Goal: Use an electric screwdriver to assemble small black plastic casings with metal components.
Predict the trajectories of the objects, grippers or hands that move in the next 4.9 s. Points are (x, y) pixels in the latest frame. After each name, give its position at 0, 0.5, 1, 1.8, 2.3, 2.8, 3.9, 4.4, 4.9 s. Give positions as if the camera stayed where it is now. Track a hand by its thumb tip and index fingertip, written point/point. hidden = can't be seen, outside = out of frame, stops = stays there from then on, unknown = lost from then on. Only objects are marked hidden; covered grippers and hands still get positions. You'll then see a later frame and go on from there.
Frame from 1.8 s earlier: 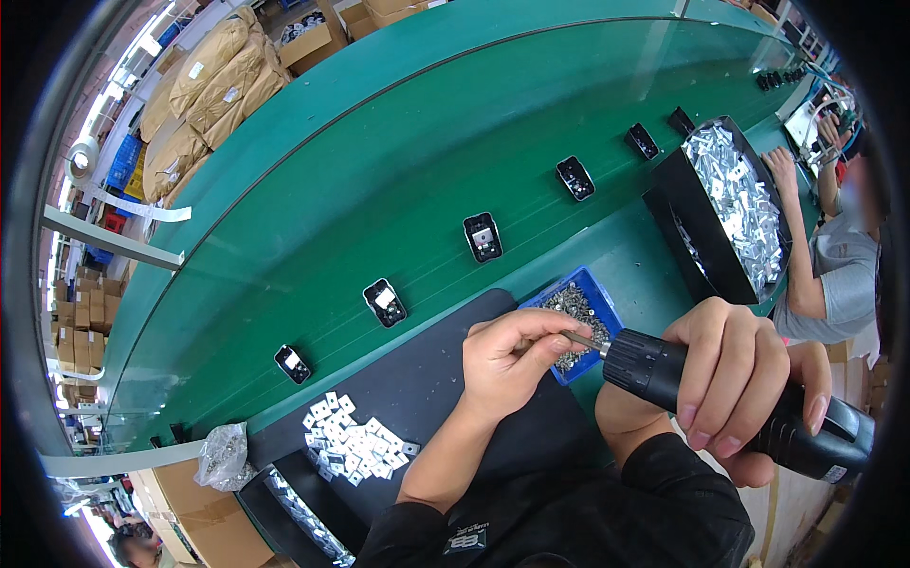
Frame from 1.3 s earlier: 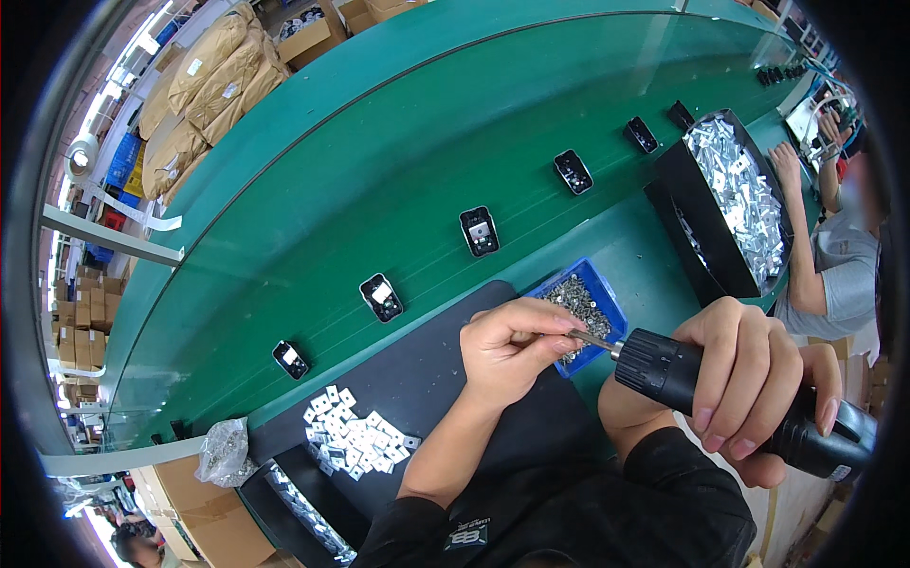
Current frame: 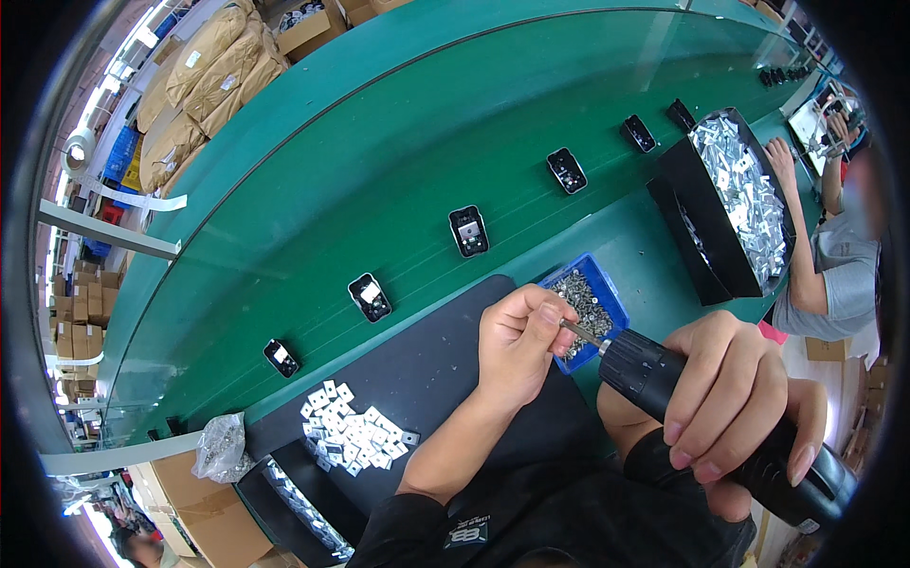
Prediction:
black electric screwdriver: (722, 423) (717, 433) (703, 443) (723, 410) (714, 412) (725, 409) (737, 400) (731, 400) (755, 403)
small silver screw: (562, 321) (564, 322) (575, 315) (547, 295) (551, 308) (556, 309) (557, 319) (549, 319) (590, 331)
left hand: (542, 306)/(562, 318) (552, 300)/(572, 320) (560, 299)/(579, 315) (524, 292)/(531, 287) (530, 294)/(534, 286) (537, 314)/(542, 297) (557, 331)/(562, 309) (542, 326)/(558, 289) (409, 255)/(392, 232)
right hand: (717, 517)/(793, 462) (704, 519)/(751, 502) (674, 529)/(717, 520) (718, 507)/(786, 459) (704, 508)/(774, 458) (720, 504)/(789, 454) (750, 496)/(806, 438) (738, 497)/(796, 443) (754, 490)/(817, 430)

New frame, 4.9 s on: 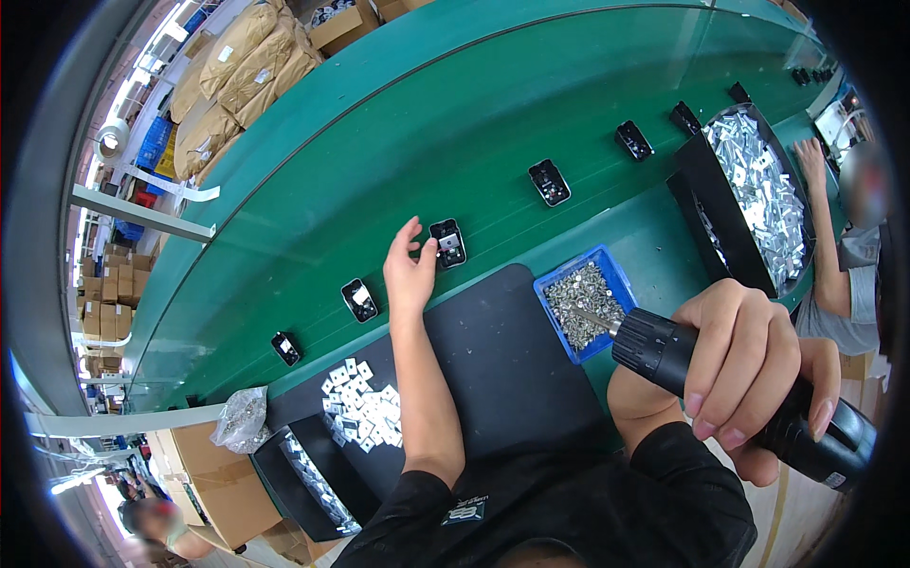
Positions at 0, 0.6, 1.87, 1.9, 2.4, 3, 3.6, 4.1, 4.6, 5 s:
black electric screwdriver: (742, 395) (741, 401) (717, 345) (716, 346) (713, 351) (708, 371) (762, 406) (786, 433) (802, 408) (691, 490)
small black plastic casing: (448, 243) (452, 252) (544, 291) (543, 291) (545, 305) (547, 320) (454, 243) (426, 263) stops
small silver screw: (574, 310) (577, 313) (548, 281) (547, 281) (541, 283) hidden hidden hidden hidden hidden
left hand: (432, 243)/(416, 221) (447, 255)/(435, 228) (564, 328)/(541, 230) (565, 328)/(540, 231) unknown
right hand: (739, 492)/(807, 432) (739, 500)/(806, 445) (734, 446)/(798, 341) (734, 446)/(797, 341) (722, 454)/(792, 351) (708, 469)/(757, 405) (764, 510)/(829, 447) (798, 484)/(793, 482) (831, 428)/(819, 427) (815, 497)/(798, 504)

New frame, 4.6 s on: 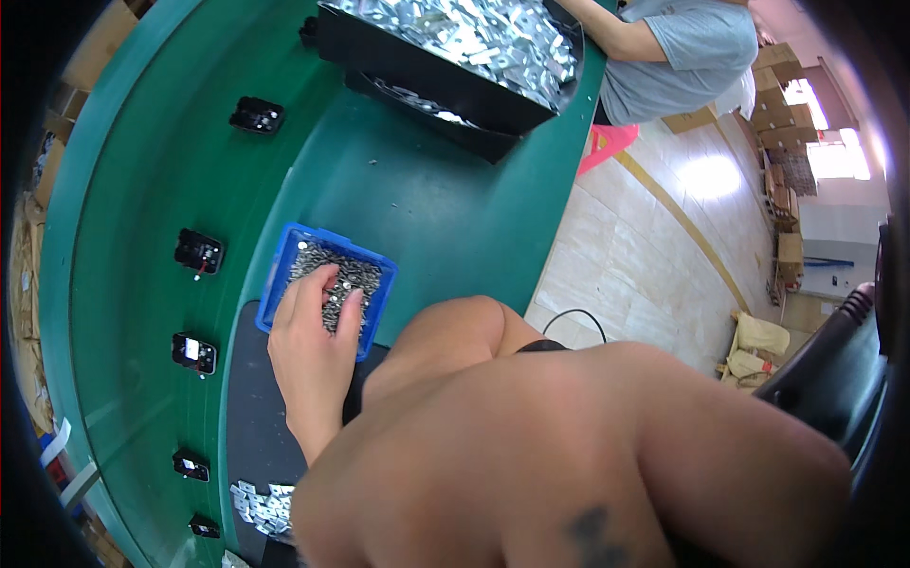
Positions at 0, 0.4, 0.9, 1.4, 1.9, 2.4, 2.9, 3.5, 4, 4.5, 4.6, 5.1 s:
black electric screwdriver: (682, 476) (544, 528) (613, 374) (469, 446) (510, 435) (493, 454) (479, 461) (518, 363) (535, 331) (570, 408) (535, 436) (619, 317)
small silver screw: hidden hidden (375, 287) (287, 374) (283, 391) (282, 395) (281, 391) (313, 337) (332, 297) (355, 317) (329, 340) (346, 284)
left hand: (353, 293)/(333, 266) (371, 293)/(365, 289) (366, 289)/(358, 286) (290, 369)/(271, 362) (287, 386)/(255, 378) (284, 398)/(251, 391) (289, 395)/(255, 385) outside/(342, 567) outside outside outside outside
right hand: (769, 539)/outside (776, 512)/(736, 550) (727, 481)/(801, 410) outside/(743, 530) (662, 563)/(769, 482) (634, 567)/(730, 542) outside (671, 504)/(734, 450) (693, 480)/(720, 435) outside outside (754, 455)/(807, 419)

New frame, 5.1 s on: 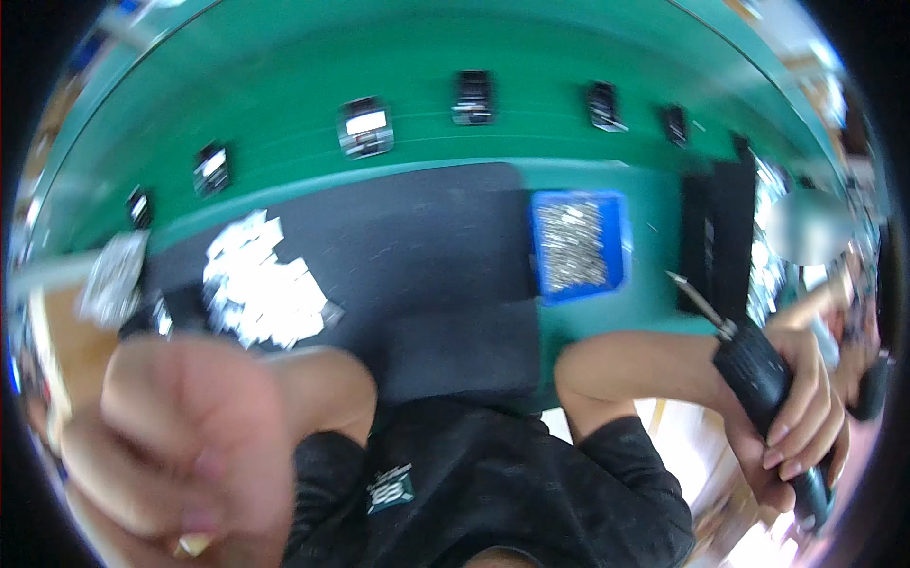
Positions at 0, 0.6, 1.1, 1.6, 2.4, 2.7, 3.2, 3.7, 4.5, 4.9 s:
black electric screwdriver: (778, 416) (792, 369) (796, 370) (803, 376) (804, 371) (805, 370) (823, 355) (835, 328) (830, 328) (817, 327)
small black plastic casing: (472, 98) (472, 98) (472, 98) (472, 98) (472, 98) (455, 93) (603, 145) (628, 207) (612, 208) (614, 217)
small silver metal plate: hidden (266, 258) (328, 153) (446, 106) (440, 99) (439, 97) (550, 145) (581, 201) (583, 201) (589, 204)
small silver screw: (671, 275) (701, 279) (709, 260) (742, 258) (734, 254) (730, 252) (737, 237) (745, 199) (719, 189) (688, 200)
left hand: outside (268, 285)/(277, 259) (330, 172)/(316, 162) (447, 111)/(440, 103) (417, 102)/(422, 77) (430, 139)/(428, 69) (550, 200)/(567, 98) (572, 258)/(616, 151) (573, 250)/(620, 156) (576, 259)/(625, 157)
right hand: (775, 511)/(814, 480) (819, 448)/(849, 430) (803, 445)/(837, 401) (795, 435)/(837, 384) (799, 432)/(841, 384) (801, 432)/(844, 382) (818, 416)/(870, 343) (835, 381)/(866, 314) (815, 384)/(839, 326) (830, 396)/(879, 299)

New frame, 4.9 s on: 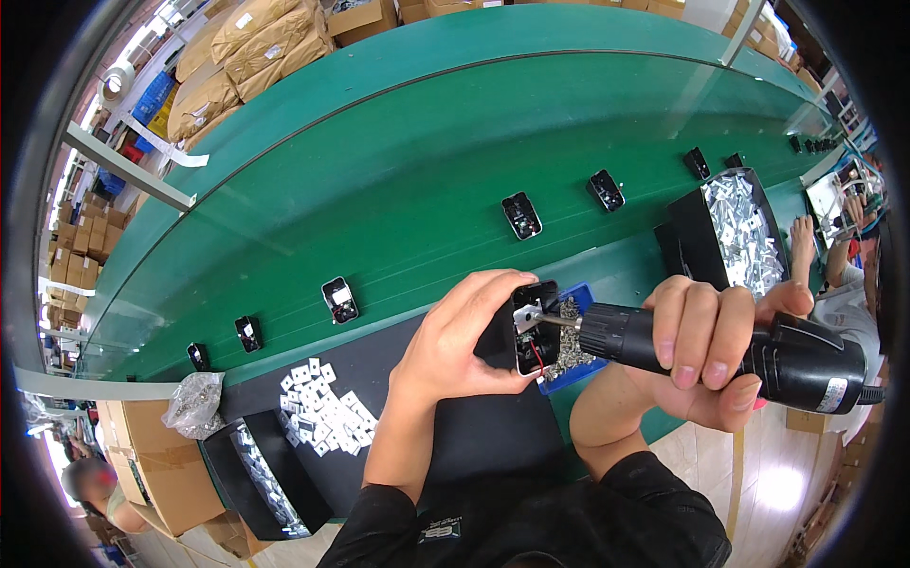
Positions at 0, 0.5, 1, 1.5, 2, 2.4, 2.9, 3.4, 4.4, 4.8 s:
black electric screwdriver: (718, 352) (714, 360) (712, 361) (704, 364) (695, 377) (756, 387) (768, 385) (766, 390) (755, 401) (724, 410)
small black plastic casing: (526, 329) (520, 333) (518, 332) (507, 335) (486, 283) (417, 257) (379, 277) stops
small silver metal plate: (528, 315) (525, 319) (523, 318) (518, 323) (441, 271) (414, 252) (378, 272) stops
small silver screw: hidden hidden hidden hidden hidden hidden hidden hidden (568, 335) (544, 341)
left hand: (529, 359)/(530, 279) (528, 363)/(532, 279) (523, 362)/(532, 278) (518, 360)/(527, 281) (492, 307)/(486, 242) (435, 277)/(401, 240) (521, 309)/(508, 289) (562, 351)/(560, 341) (567, 340)/(567, 332) (531, 343)/(539, 322)
right hand: (753, 410)/(814, 270) (744, 423)/(819, 281) (734, 417)/(813, 273) (701, 417)/(755, 348) (696, 455)/(768, 347) (782, 447)/(833, 375) (789, 436)/(833, 366) (778, 438)/(825, 365) (773, 453)/(822, 381) (758, 483)/(817, 399)

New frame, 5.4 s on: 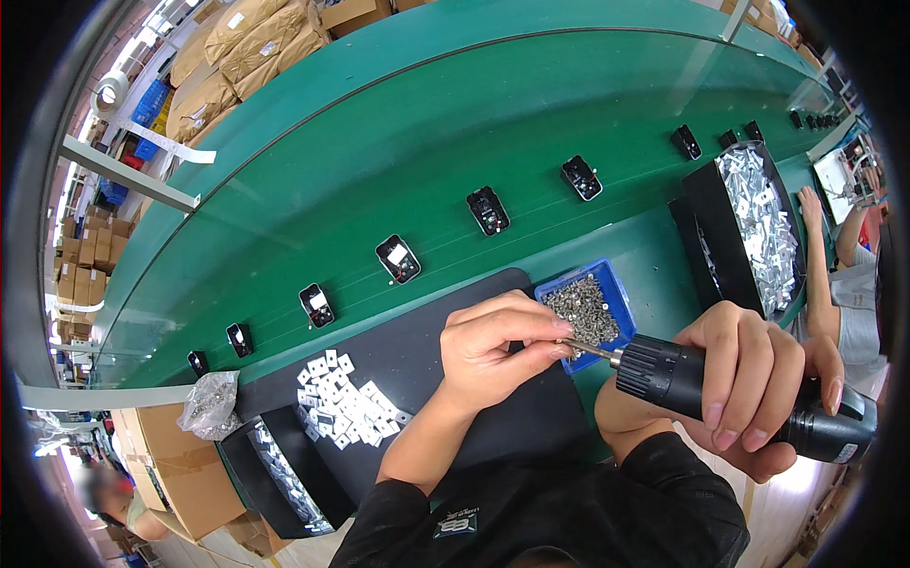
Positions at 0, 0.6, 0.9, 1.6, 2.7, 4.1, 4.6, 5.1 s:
black electric screwdriver: (744, 398) (741, 402) (725, 396) (762, 362) (789, 357) (790, 356) (781, 321) (777, 320)
small black plastic casing: (488, 212) (488, 212) (488, 212) (488, 212) (488, 212) (553, 274) (571, 293) (580, 297)
small silver metal plate: hidden hidden hidden (330, 363) (451, 225) (546, 265) (561, 286) (568, 288)
small silver screw: (562, 339) (561, 350) (576, 353) (637, 328) (667, 307) (650, 299) (626, 272) (619, 274)
left hand: (564, 349)/(563, 328) (566, 360)/(562, 334) (576, 395)/(557, 311) (334, 368)/(326, 356) (451, 228)/(441, 224) (561, 314)/(535, 219) (579, 333)/(559, 237) (583, 331)/(571, 233)
right hand: (775, 476)/(831, 397) (771, 479)/(825, 411) (774, 470)/(819, 405) (809, 413)/(797, 400) (804, 428)/(844, 359) (808, 423)/(845, 351) (796, 385)/(832, 301) (799, 390)/(823, 303)

